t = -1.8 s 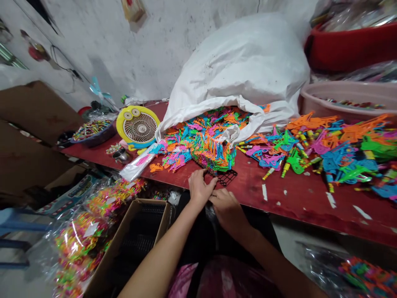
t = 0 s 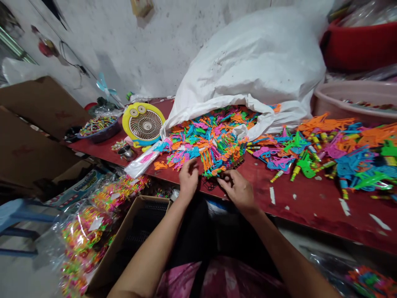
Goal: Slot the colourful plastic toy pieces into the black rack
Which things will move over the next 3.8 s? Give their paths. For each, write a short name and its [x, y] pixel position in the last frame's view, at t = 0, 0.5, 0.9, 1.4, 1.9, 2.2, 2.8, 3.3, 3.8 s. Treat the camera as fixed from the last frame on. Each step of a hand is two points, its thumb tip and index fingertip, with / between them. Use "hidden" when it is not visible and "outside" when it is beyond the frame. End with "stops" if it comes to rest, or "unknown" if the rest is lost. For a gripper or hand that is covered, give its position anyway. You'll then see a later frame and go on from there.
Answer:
black rack with colourful toy pieces: [222, 160] [228, 158] [216, 162] [215, 160] [214, 159] [214, 162] [213, 159] [219, 153] [218, 154]
green plastic toy piece: hidden hidden hidden hidden hidden hidden [198, 182] [197, 173] [198, 172]
left hand: [198, 167]/[198, 159] [217, 163]/[218, 159] [217, 162]/[218, 161] [211, 163]/[216, 158] [214, 161]/[211, 162] [214, 160]/[212, 160] [208, 186]/[211, 191] [209, 186]/[212, 185] [203, 180]/[203, 186]
right hand: [219, 179]/[221, 177] [221, 182]/[219, 173] [225, 157]/[219, 147] [220, 154]/[219, 155] [215, 156]/[215, 155] [215, 155]/[215, 156] [216, 161]/[207, 150] [216, 179]/[216, 178] [209, 191]/[206, 190]

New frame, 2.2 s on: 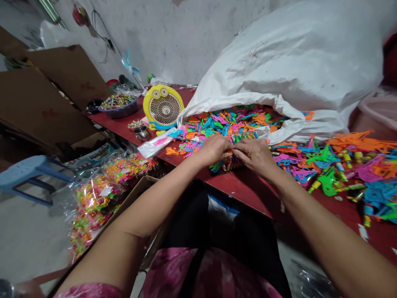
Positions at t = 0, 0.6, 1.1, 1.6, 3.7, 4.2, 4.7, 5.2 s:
black rack with colourful toy pieces: [228, 159] [229, 155] [235, 151] stops
green plastic toy piece: hidden [209, 175] [209, 166] [210, 165] hidden hidden hidden hidden
left hand: [230, 157]/[228, 156] [219, 180]/[220, 185] [219, 181]/[221, 180] [213, 174]/[212, 180] [227, 161]/[220, 160] [229, 148]/[228, 150] [223, 154]/[221, 151] [229, 162]/[229, 160]
right hand: [233, 151]/[231, 152] [232, 158]/[226, 145] [227, 176]/[227, 175] [218, 185]/[215, 184] [250, 143]/[248, 150] stops

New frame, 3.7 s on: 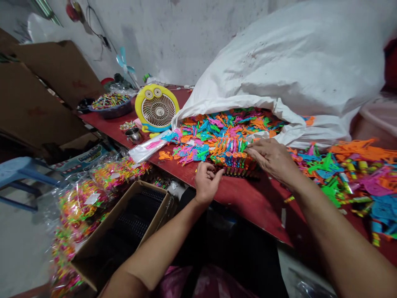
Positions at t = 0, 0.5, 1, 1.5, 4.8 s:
left hand: [223, 168]/[216, 167] [226, 155]/[224, 156] [219, 161]/[217, 157] [225, 169]/[226, 166] [222, 168]/[220, 169]

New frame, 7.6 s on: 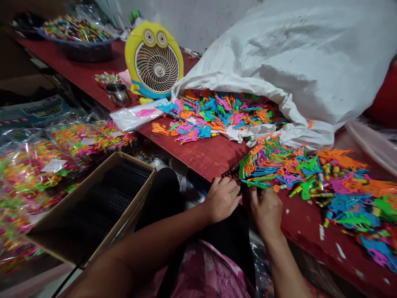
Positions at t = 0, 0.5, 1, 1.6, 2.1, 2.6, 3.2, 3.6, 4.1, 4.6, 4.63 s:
black rack with colourful toy pieces: [261, 164] [261, 163] [257, 163] [265, 156] [261, 155] [261, 154] [254, 152] [254, 149] [243, 154] stops
left hand: [243, 197]/[241, 189] [242, 198]/[243, 189] [240, 196]/[241, 189] [262, 177]/[261, 168] [254, 166]/[248, 165] [244, 163]/[245, 149] [233, 165]/[232, 163] [230, 169]/[233, 160] [218, 167]/[219, 154] [217, 169]/[219, 162] [218, 170]/[219, 162]
right hand: [254, 186]/[254, 193] [252, 186]/[254, 194] [252, 185]/[250, 190] [247, 180]/[244, 183] [244, 173]/[242, 177] [243, 182]/[243, 177] [243, 169]/[241, 170] [247, 176]/[245, 175] [275, 182]/[278, 186] stops

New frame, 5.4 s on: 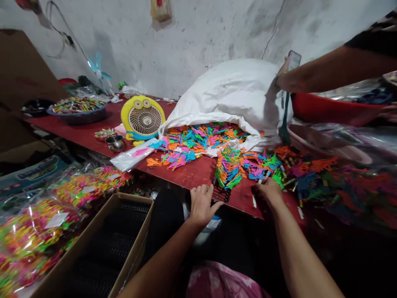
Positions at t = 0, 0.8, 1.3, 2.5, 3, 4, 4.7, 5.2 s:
black rack with colourful toy pieces: [228, 172] [227, 172] hidden [221, 167] [214, 163] [211, 162] stops
blue plastic toy piece: hidden [249, 189] [248, 191] [247, 184] [245, 175] stops
left hand: [223, 202]/[215, 186] [215, 200]/[211, 191] unknown
right hand: [254, 184]/[256, 184] [244, 194]/[248, 192] [244, 197]/[245, 195] [242, 190]/[244, 193] [244, 178]/[246, 181] [248, 180]/[248, 176] stops

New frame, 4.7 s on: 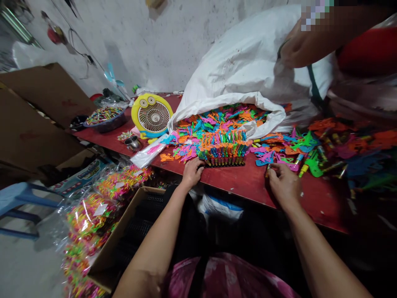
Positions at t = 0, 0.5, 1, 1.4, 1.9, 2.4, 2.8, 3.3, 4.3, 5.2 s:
black rack with colourful toy pieces: [223, 152] [223, 152] [225, 153] [233, 158] [246, 162] [247, 160] [246, 158] [243, 161] [233, 161] [229, 155]
blue plastic toy piece: [263, 162] [263, 162] [259, 159] [236, 175] [259, 178] [257, 178] hidden hidden hidden hidden
green plastic toy piece: hidden hidden hidden hidden hidden hidden [298, 152] [276, 160] hidden hidden
left hand: [203, 168]/[206, 165] [203, 167]/[206, 164] [209, 175]/[213, 171] [233, 194]/[234, 181] [239, 195]/[243, 190] [255, 202]/[250, 187] [253, 200]/[249, 183] [231, 192]/[233, 187] [236, 196]/[240, 191] [234, 153]/[225, 154]
right hand: [270, 169]/[270, 165] [269, 169]/[268, 166] [255, 168]/[257, 162] [237, 180]/[238, 180] [254, 180]/[256, 181] [253, 179]/[255, 181] [281, 163]/[289, 172] [278, 171]/[282, 166] unknown

